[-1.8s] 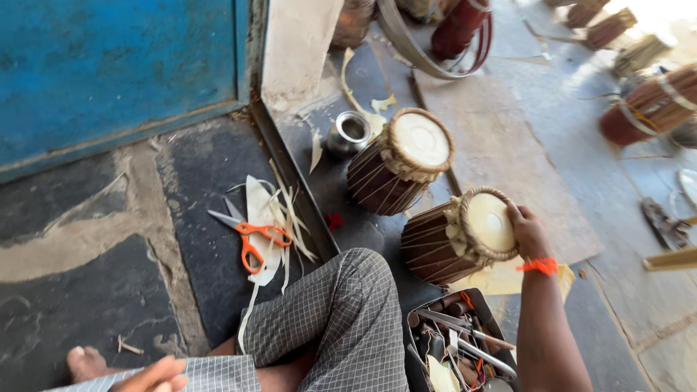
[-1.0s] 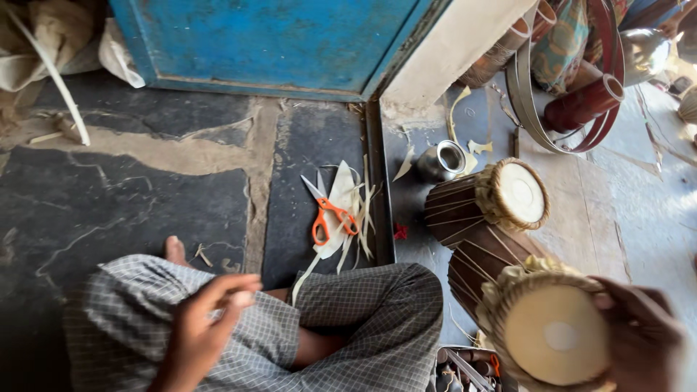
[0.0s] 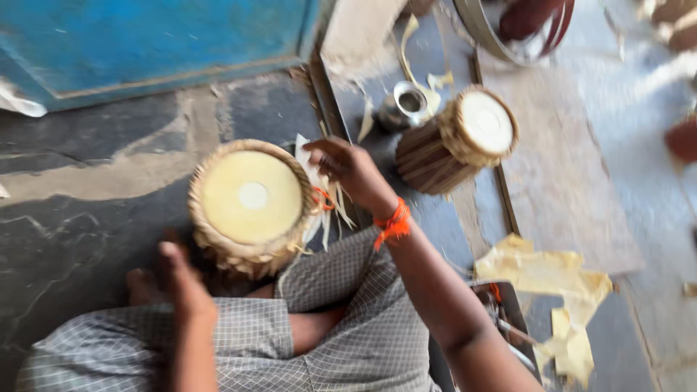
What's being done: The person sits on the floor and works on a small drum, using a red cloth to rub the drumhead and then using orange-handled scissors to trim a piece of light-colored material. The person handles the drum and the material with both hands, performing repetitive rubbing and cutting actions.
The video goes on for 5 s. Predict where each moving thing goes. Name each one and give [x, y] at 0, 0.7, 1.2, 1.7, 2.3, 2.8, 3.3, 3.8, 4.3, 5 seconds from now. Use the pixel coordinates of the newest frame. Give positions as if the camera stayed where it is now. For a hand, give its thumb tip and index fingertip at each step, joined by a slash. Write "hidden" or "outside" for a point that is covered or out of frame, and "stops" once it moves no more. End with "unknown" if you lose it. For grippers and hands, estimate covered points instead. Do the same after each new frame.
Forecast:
small laced drum with yellowish head: [253, 209] [188, 226] [210, 210] [209, 212] [228, 194] [228, 201] [228, 201] [224, 207] [236, 201] [242, 197]
small dark laced drum with white head: [457, 139] [457, 139] [457, 139] [457, 139] [472, 144] [497, 133] [504, 133] stops
small steel water pot: [404, 107] [404, 107] [404, 107] [404, 107] [404, 107] [404, 107] [404, 107] [403, 119] [409, 168] [407, 162]
small red cloth: [374, 190] [374, 190] hidden hidden hidden hidden hidden [407, 156] [421, 190] [409, 169]
orange-handled scissors: [321, 199] [290, 160] [295, 151] stops
left hand: [166, 247]/[172, 234] [123, 242]/[125, 220] [157, 221]/[142, 202] [163, 211]/[147, 193] [195, 202]/[175, 182] [196, 209]/[170, 193] [195, 204]/[171, 189] [190, 218]/[161, 201] [200, 202]/[173, 182] [318, 224]/[306, 206]
right hand: [318, 156]/[312, 148] [303, 194]/[286, 163] [373, 181]/[375, 177] [421, 127]/[420, 123] [525, 95]/[526, 86] [534, 98]/[532, 98] [461, 96]/[457, 87] [405, 131]/[403, 133] [412, 177]/[426, 159] [400, 164]/[396, 161]

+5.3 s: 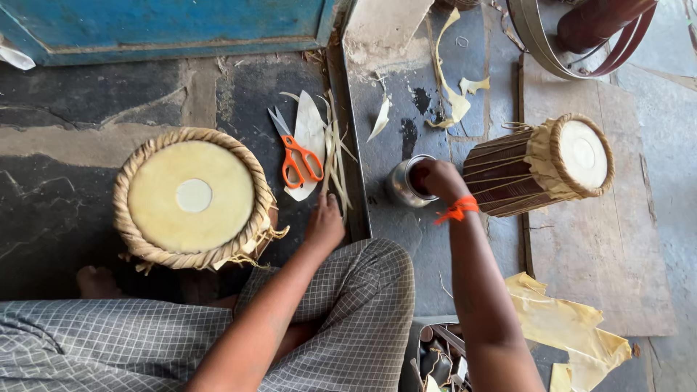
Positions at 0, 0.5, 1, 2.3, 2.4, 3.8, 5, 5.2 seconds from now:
small laced drum with yellowish head: [198, 204] [198, 204] [205, 210] [228, 194] [225, 196] [196, 212] [191, 205] [190, 205]
small red cloth: [419, 177] [453, 163] [211, 238] [283, 145] [281, 142] hidden hidden hidden
long thin strip of pale hide: [325, 187] [329, 218] stops
left hand: [333, 215]/[330, 194] [258, 304]/[268, 286] [161, 181]/[162, 151] [195, 146]/[186, 119] [196, 144]/[187, 118] [146, 195]/[140, 217] [40, 169]/[113, 141] [34, 166]/[110, 144]
right hand: [427, 176]/[421, 166] [456, 165]/[460, 150] [225, 243]/[205, 229] [277, 147]/[280, 134] [277, 139]/[279, 128] [129, 149]/[130, 146] [105, 178]/[119, 170] [90, 236]/[94, 225]

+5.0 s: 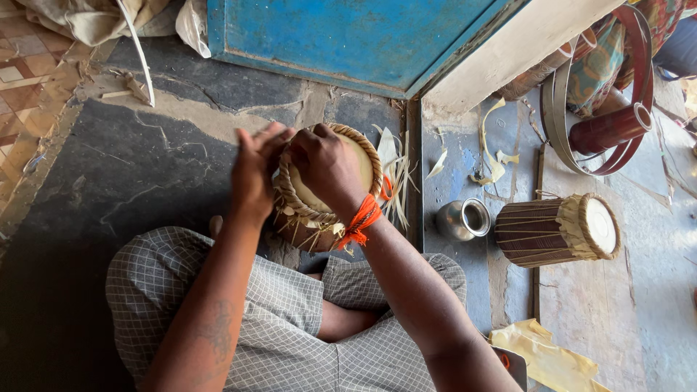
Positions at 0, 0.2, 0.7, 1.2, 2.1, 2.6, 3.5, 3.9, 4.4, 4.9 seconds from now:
small laced drum with yellowish head: [323, 187] [325, 187] [347, 189] [347, 189] [359, 194] [364, 197] [340, 190] [347, 195] [345, 190] [333, 200]
small red cloth: hidden hidden [321, 194] [345, 209] [334, 204] [321, 210] [440, 214] [460, 224] [484, 195] [434, 179]
left hand: [240, 133]/[282, 128] [243, 129]/[278, 129] [234, 122]/[256, 98] [275, 154]/[245, 118] [326, 152]/[335, 142] [333, 166]/[329, 146] [302, 160]/[298, 142] [308, 175]/[306, 151] [304, 155]/[296, 135] [292, 161]/[294, 140]
right hand: [290, 150]/[298, 147] [287, 185]/[291, 178] [324, 202]/[323, 189] [355, 224]/[350, 209] [331, 221]/[331, 208] [325, 232]/[319, 212] [448, 225]/[452, 212] [467, 224]/[464, 219] [492, 200]/[483, 198] [371, 229]/[365, 219]

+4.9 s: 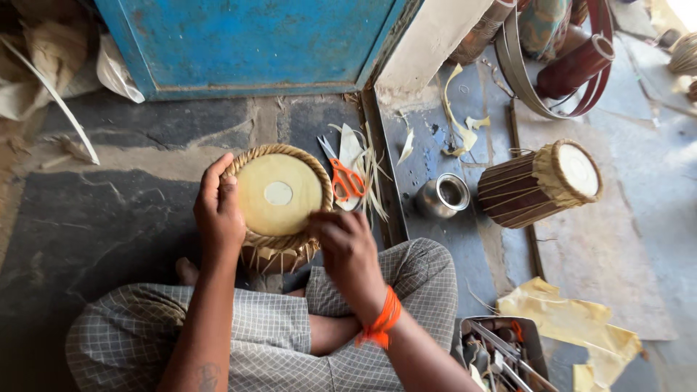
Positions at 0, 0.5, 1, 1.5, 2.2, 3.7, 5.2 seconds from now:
small laced drum with yellowish head: [277, 207] [288, 206] [314, 200] [316, 204] [329, 198] [317, 208] [328, 209]
small red cloth: [385, 160] [312, 155] [364, 206] [348, 182] [377, 190] hidden [382, 158]
left hand: [228, 175]/[227, 154] [252, 169]/[254, 146] [293, 158]/[300, 143] [286, 173]/[272, 150] [314, 157]/[316, 147] [314, 218]/[301, 177] [302, 206]/[269, 166]
right hand: [320, 228]/[309, 220] [318, 149]/[311, 137] [375, 210]/[373, 204] [359, 187]/[357, 175] [391, 196]/[386, 184] [284, 190]/[271, 190] [386, 163]/[387, 154]

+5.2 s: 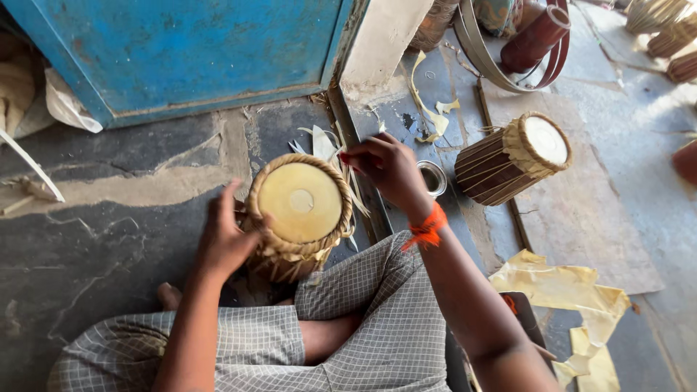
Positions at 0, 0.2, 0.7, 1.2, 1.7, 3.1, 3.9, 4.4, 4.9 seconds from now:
small laced drum with yellowish head: [297, 216] [297, 220] [294, 216] [289, 218] [292, 215] [284, 219] stops
small red cloth: [344, 158] [285, 166] [343, 211] [330, 189] [306, 163] [332, 208] hidden hidden [332, 156]
left hand: [273, 216]/[236, 182] [266, 186]/[259, 159] [257, 193]/[251, 170] [257, 191]/[245, 160] [288, 207]/[272, 178] [246, 198]/[238, 173] [249, 192]/[249, 174] [213, 186]/[244, 173] [245, 190]/[252, 176]
right hand: [348, 163]/[349, 153] [292, 165]/[285, 158] [360, 212]/[352, 208] [336, 193]/[330, 187] [314, 168]/[306, 158] [335, 209]/[331, 205] [283, 259]/[268, 253] [253, 249]/[247, 243] [335, 156]/[329, 156]

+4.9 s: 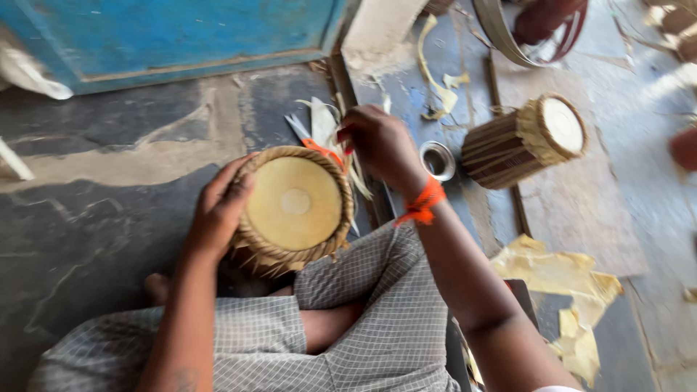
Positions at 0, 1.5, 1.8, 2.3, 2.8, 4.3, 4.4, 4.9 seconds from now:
small laced drum with yellowish head: [290, 211] [281, 216] [258, 216] [257, 220] [290, 224] [295, 215] [295, 218] [281, 226]
small red cloth: [344, 139] [263, 162] [274, 181] [292, 215] [313, 252] [347, 189] [342, 187] hidden
left hand: [251, 176]/[257, 158] [238, 184]/[234, 155] [193, 168]/[208, 148] [187, 188]/[210, 167] [260, 207]/[242, 167] [245, 181]/[261, 153] [255, 194]/[264, 154] [243, 195]/[253, 157]
right hand: [348, 139]/[341, 139] [261, 157]/[257, 149] [214, 150]/[222, 146] [203, 261]/[201, 250] [324, 268]/[314, 260] [347, 203]/[348, 181] [342, 195]/[343, 179] [261, 158]/[260, 152]

